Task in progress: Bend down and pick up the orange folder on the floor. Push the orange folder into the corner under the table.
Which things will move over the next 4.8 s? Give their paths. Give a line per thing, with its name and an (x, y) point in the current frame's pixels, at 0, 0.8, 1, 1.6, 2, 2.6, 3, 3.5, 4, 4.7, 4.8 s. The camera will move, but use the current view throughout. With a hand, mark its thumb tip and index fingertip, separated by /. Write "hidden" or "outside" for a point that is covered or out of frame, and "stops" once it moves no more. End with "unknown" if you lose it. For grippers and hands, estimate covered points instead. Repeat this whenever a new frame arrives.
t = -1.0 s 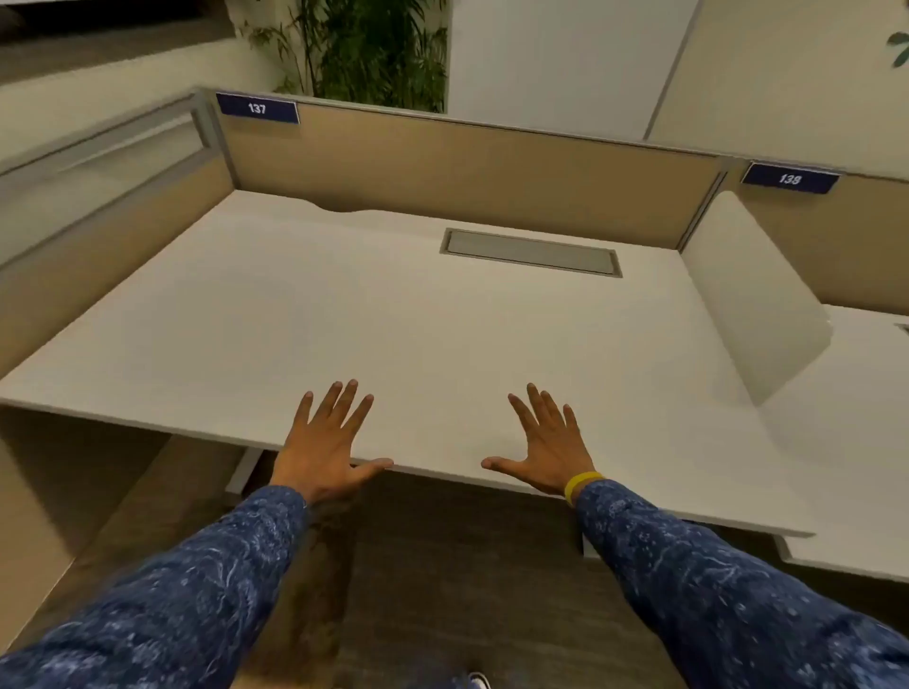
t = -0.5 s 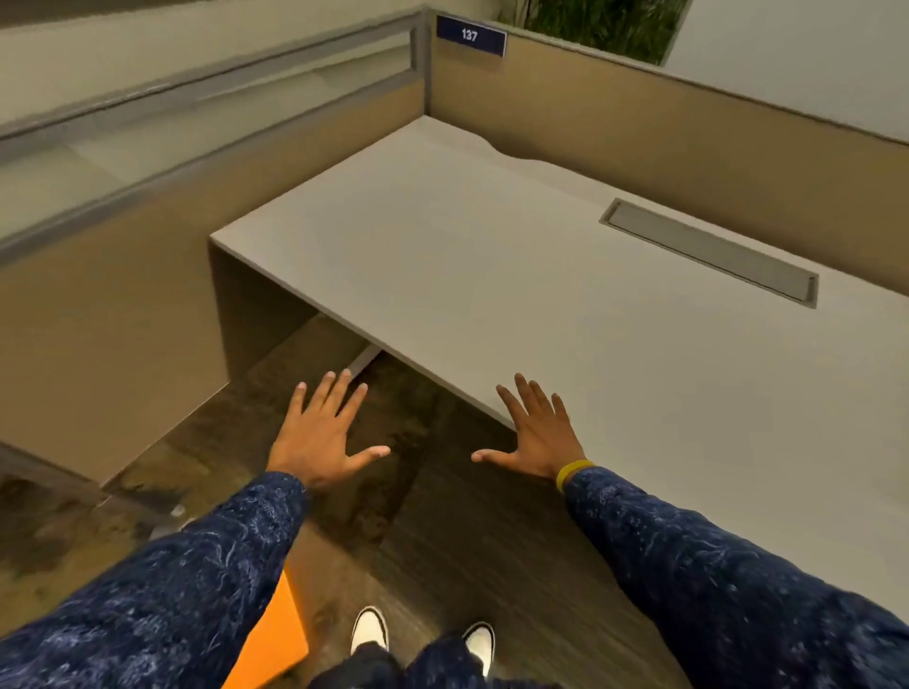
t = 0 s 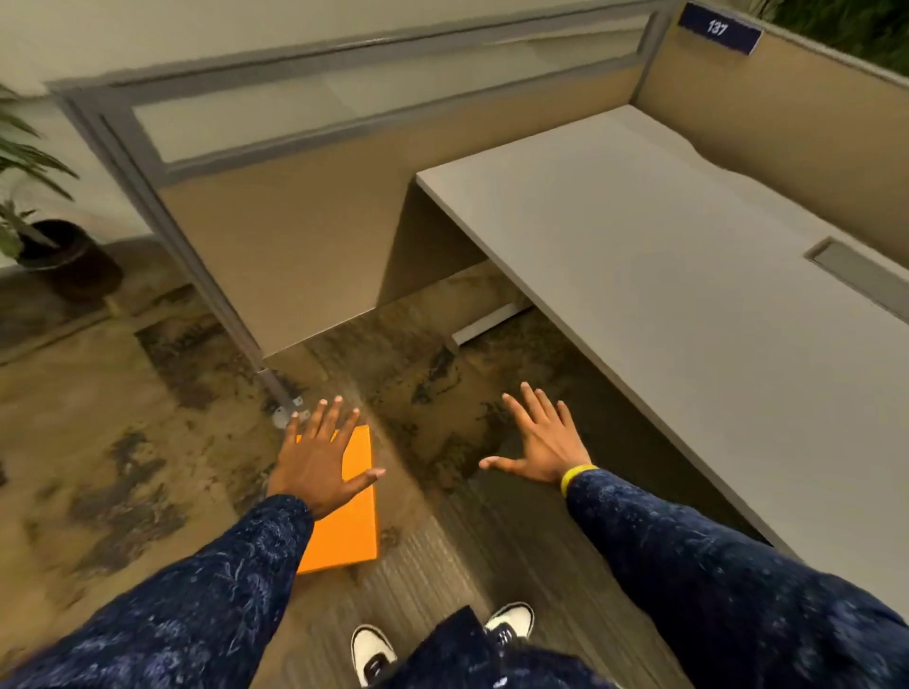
glossy orange box folder: (335, 503) (335, 503) (335, 503) (335, 503) (334, 491) (337, 491) (378, 463) (446, 408) (467, 390) stops
left hand: (382, 465)/(350, 409) (245, 517)/(204, 485) (267, 500)/(227, 488) (308, 510)/(275, 505) (322, 518)/(282, 515) (322, 522)/(299, 522) (359, 481)/(340, 471) (425, 418)/(413, 405) (444, 400)/(436, 381) (432, 413)/(426, 380) (429, 415)/(421, 381)
right hand: (480, 462)/(506, 392) (321, 508)/(336, 446) (335, 502)/(344, 454) (349, 510)/(362, 476) (347, 523)/(375, 484) (354, 528)/(373, 499) (387, 499)/(408, 477) (449, 444)/(460, 429) (470, 419)/(488, 413) (461, 427)/(486, 404) (456, 431)/(481, 405)

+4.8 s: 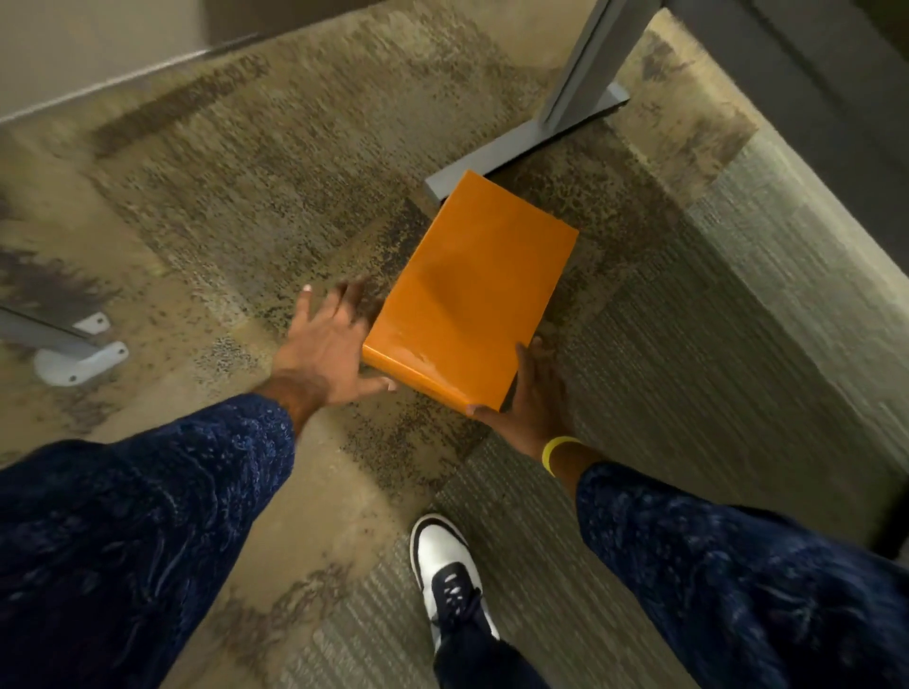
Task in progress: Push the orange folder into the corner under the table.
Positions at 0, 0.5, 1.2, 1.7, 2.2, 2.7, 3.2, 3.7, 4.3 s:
glossy orange box folder: (474, 286) (474, 286) (474, 286) (474, 286) (476, 279) (475, 276) (509, 220) (519, 193) (516, 195)
left hand: (400, 377)/(376, 286) (429, 404)/(408, 285) (419, 329)/(395, 228) (411, 323)/(414, 240) (414, 336)/(385, 281) (413, 337)/(402, 287) (450, 246)/(447, 210) (461, 209)/(461, 176) (435, 239)/(436, 184)
right hand: (466, 408)/(520, 341) (461, 440)/(534, 360) (462, 365)/(537, 314) (452, 331)/(521, 316) (449, 363)/(522, 350) (454, 370)/(514, 352) (479, 299)/(526, 289) (487, 264)/(538, 263) (482, 264)/(545, 259)

